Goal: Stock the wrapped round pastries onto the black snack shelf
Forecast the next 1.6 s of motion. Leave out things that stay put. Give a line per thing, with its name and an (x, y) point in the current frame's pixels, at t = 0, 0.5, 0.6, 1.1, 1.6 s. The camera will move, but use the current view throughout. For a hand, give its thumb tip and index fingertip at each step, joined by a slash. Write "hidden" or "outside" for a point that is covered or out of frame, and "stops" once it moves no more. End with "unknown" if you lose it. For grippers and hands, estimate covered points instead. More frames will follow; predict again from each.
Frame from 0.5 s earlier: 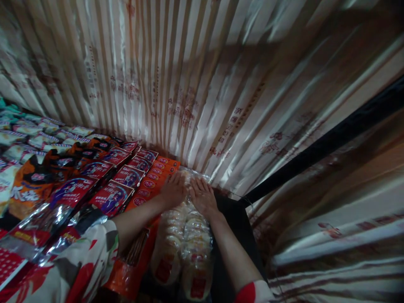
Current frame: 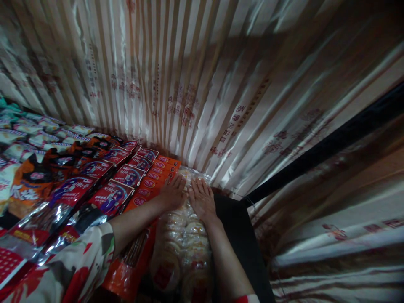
left hand: (187, 193)/(185, 181) (190, 191)/(188, 180) (189, 191)/(188, 180) (196, 207)/(196, 194) (197, 209)/(196, 194)
right hand: (191, 191)/(193, 181) (192, 188)/(193, 180) (191, 188)/(193, 180) (204, 196)/(201, 187) (224, 203)/(219, 192)

